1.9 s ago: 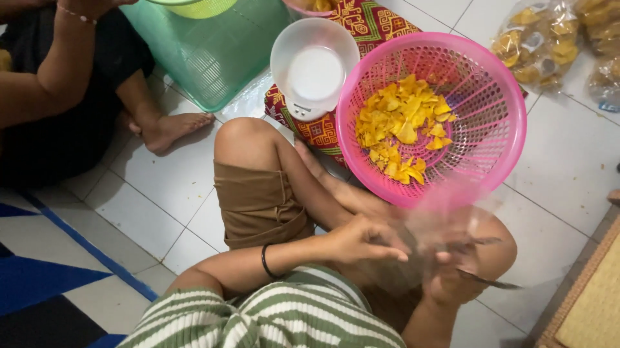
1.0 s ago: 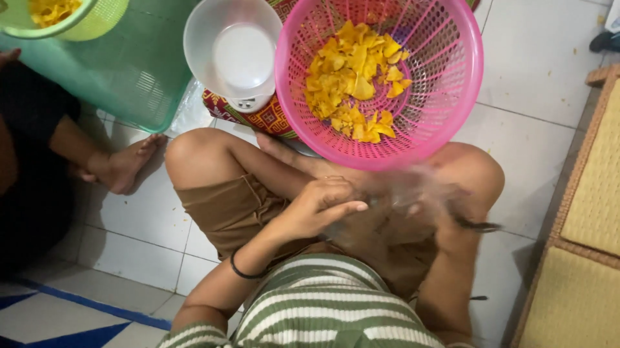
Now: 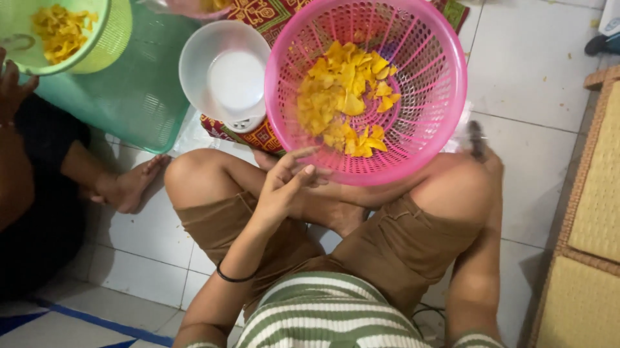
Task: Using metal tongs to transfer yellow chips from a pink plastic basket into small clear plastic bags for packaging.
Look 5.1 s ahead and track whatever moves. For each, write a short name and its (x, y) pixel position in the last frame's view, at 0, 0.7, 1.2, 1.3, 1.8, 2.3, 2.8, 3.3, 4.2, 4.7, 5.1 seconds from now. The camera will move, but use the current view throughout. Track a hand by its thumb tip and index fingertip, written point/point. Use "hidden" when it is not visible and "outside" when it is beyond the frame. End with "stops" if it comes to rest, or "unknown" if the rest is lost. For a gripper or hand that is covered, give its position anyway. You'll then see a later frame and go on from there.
metal tongs: (477, 141) (416, 246) (446, 277) (449, 280) (338, 275) (330, 266) (365, 256) (342, 261) (339, 208) (344, 211) (420, 193)
small clear plastic bag: (315, 140) (333, 257) (336, 247) (341, 244) (316, 225) (312, 207) (294, 166) (300, 164) (326, 191) (315, 211) (313, 125)
left hand: (309, 171)/(316, 150) (333, 251)/(331, 245) (283, 236)/(285, 227) (280, 228)/(281, 220) (321, 268)/(324, 212) (316, 252)/(314, 207) (274, 191)/(278, 156) (299, 215)/(288, 163) (331, 237)/(333, 231) (297, 216)/(297, 211) (262, 170)/(267, 149)
right hand: (474, 150)/(475, 150) (385, 241)/(378, 232) (402, 246)/(410, 250) (409, 244)/(417, 251) (329, 248)/(332, 242) (306, 273)/(317, 260) (340, 275)/(357, 206) (365, 275)/(337, 214) (343, 201)/(336, 211) (366, 226)/(340, 223) (458, 202)/(388, 181)

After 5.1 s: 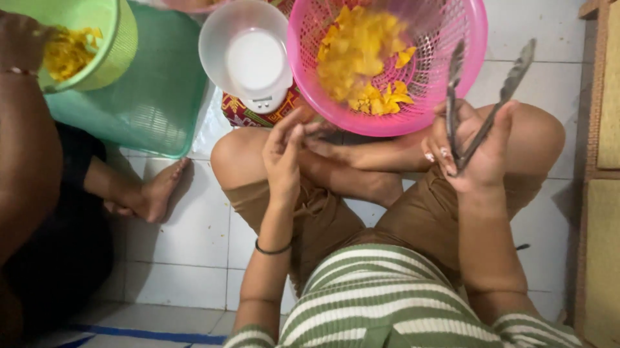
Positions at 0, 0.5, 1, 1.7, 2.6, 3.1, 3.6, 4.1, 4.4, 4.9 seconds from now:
metal tongs: (475, 111) (522, 32) (420, 27) (405, 17) (477, 22) (446, 22) (425, 27) (360, 39) (357, 42) (356, 43)
small clear plastic bag: (344, 77) (391, 67) (358, 48) (343, 24) (376, 50) (392, 54) (361, 24) (320, 23) (314, 18) (316, 18)
left hand: (301, 131)/(300, 111) (349, 70)/(348, 64) (291, 2)/outside (341, 51)/(345, 29) (346, 89)/(351, 78) (310, 33)/(328, 15) (341, 50)/(343, 22) (283, 23)/(297, 0) (287, 28)/outside (301, 39)/(294, 4)
right hand: (518, 108)/(438, 109) (520, 13)/(516, 17) (415, 60)/(408, 35) (373, 24)/(374, 11) (395, 77)/(383, 56) (409, 24)/(409, 13) (403, 5)/outside (396, 11)/(354, 40) (390, 9)/(337, 63) (384, 3)/(333, 51)

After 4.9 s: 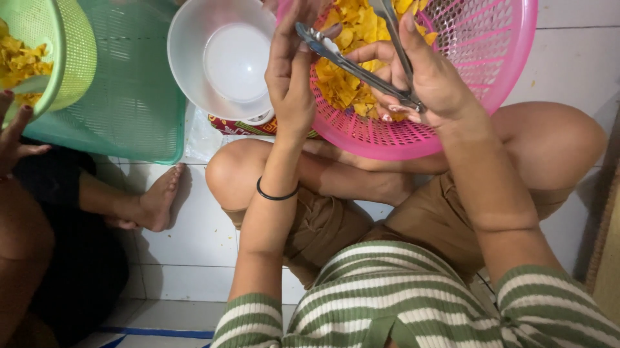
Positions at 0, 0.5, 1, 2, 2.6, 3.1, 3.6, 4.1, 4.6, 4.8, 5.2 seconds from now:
metal tongs: (378, 60) (397, 50) (381, 60) (376, 62) (381, 59) (450, 42) (429, 31) (442, 24) (552, 39) (547, 25) (495, 35)
small clear plastic bag: (325, 21) (339, 26) (328, 24) (328, 24) (325, 21) (350, 25) (358, 36) (370, 57) (406, 23) (430, 22) (408, 21)
left hand: (308, 48)/(297, 7) (331, 54)/(319, 12) (316, 49)/(302, 9) (315, 49)/(304, 7) (324, 47)/(305, 4) (309, 41)/(313, 13) (344, 63)/(367, 47) (378, 113)/(382, 107) (341, 54)/(313, 19) (392, 88)/(382, 44) (412, 107)/(400, 41)
right hand: (418, 20)/(348, 63) (442, 5)/(364, 44) (411, 21)/(351, 75) (404, 27)/(349, 80) (414, 25)/(356, 72) (475, 25)/(397, 32) (426, 19)/(378, 21) (397, 38)/(408, 20) outside outside (430, 21)/outside

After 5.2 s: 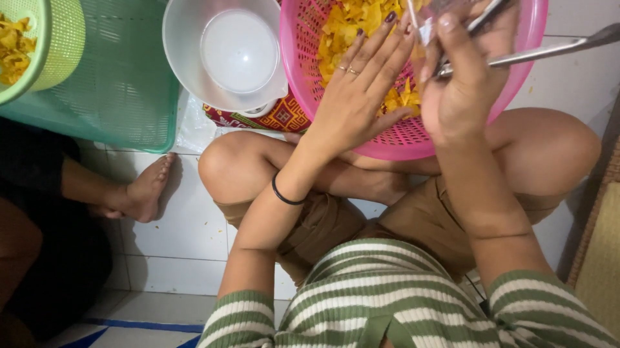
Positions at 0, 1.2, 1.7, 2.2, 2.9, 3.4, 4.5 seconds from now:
metal tongs: (509, 41) (400, 40) (390, 54) (418, 43) (333, 67) (370, 77) (346, 67)
small clear plastic bag: (421, 21) (318, 20) (323, 13) (346, 17) (216, 37) (219, 45) (246, 41)
left hand: (416, 109)/(409, 41) (306, 41)/(305, 16) (304, 35)/(302, 3) (346, 55)/(348, 26) (311, 52)/(306, 3) (228, 36)/(238, 5) (297, 40)/(307, 8)
right hand: (444, 22)/outside (451, 57)/(384, 62) (446, 34)/(371, 78) (473, 20)/(388, 60) (355, 90)/(357, 91) (381, 95)/(385, 89) (354, 91)/(367, 79)

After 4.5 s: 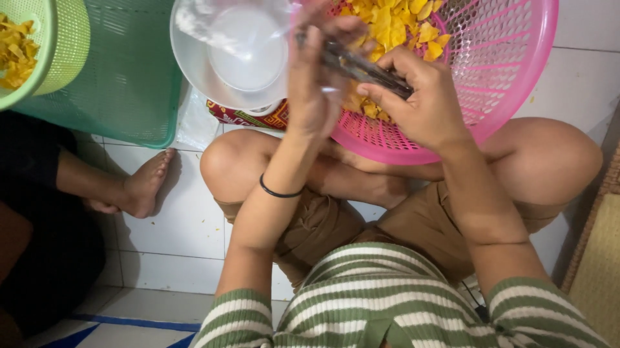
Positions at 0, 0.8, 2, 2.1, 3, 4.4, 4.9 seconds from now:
metal tongs: (356, 66) (342, 62) (380, 69) (411, 68) (404, 73) (387, 26) outside
small clear plastic bag: (257, 34) (316, 44) (345, 47) (354, 43) (380, 72) (259, 6) outside
left hand: (310, 36)/(322, 3) (374, 60)/(397, 39) (275, 27)/outside (252, 18)/outside (378, 104)/(387, 29) (273, 8)/outside outside
right hand: (363, 90)/(377, 78) (358, 80)/(371, 57) (394, 98)/(409, 63) (418, 98)/(444, 66) (406, 102)/(411, 50) (387, 39)/(399, 12) (411, 16)/outside

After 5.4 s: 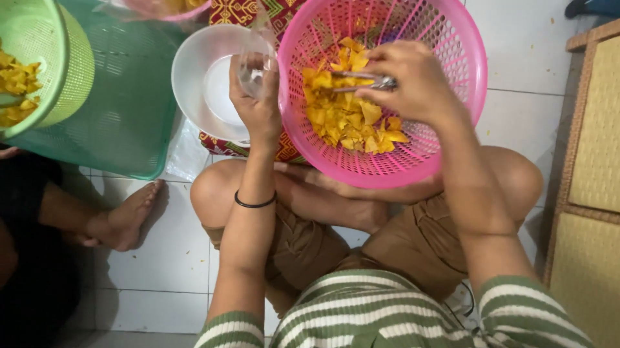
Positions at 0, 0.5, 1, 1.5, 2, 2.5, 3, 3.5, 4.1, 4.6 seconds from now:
metal tongs: (360, 82) (370, 106) (359, 113) (360, 113) (355, 113) (362, 98) (353, 99) (348, 102) (500, 19) (486, 45)
small clear plastic bag: (257, 58) (257, 63) (260, 62) (260, 67) (259, 65) (262, 78) (272, 73) (277, 67) (328, 63) (341, 67)
clump of yellow chips: hidden hidden hidden hidden hidden hidden (323, 110) (323, 110) (420, 12) (404, 37)
left hand: (273, 65)/(264, 63) (275, 66)/(267, 64) (276, 65)/(269, 63) (275, 65)/(267, 61) (279, 67)/(268, 60) (285, 70)/(285, 69) (295, 75)/(298, 71) (296, 74)/(298, 70) (336, 84)/(317, 67) (347, 89)/(319, 64)
right hand: (360, 93)/(364, 73) (369, 122)/(376, 79) (357, 122)/(350, 87) (355, 129)/(335, 97) (349, 130)/(331, 94) (355, 120)/(343, 79) (352, 114)/(343, 83) (348, 112)/(345, 94) (559, 22)/(558, 2) (528, 42)/(532, 26)

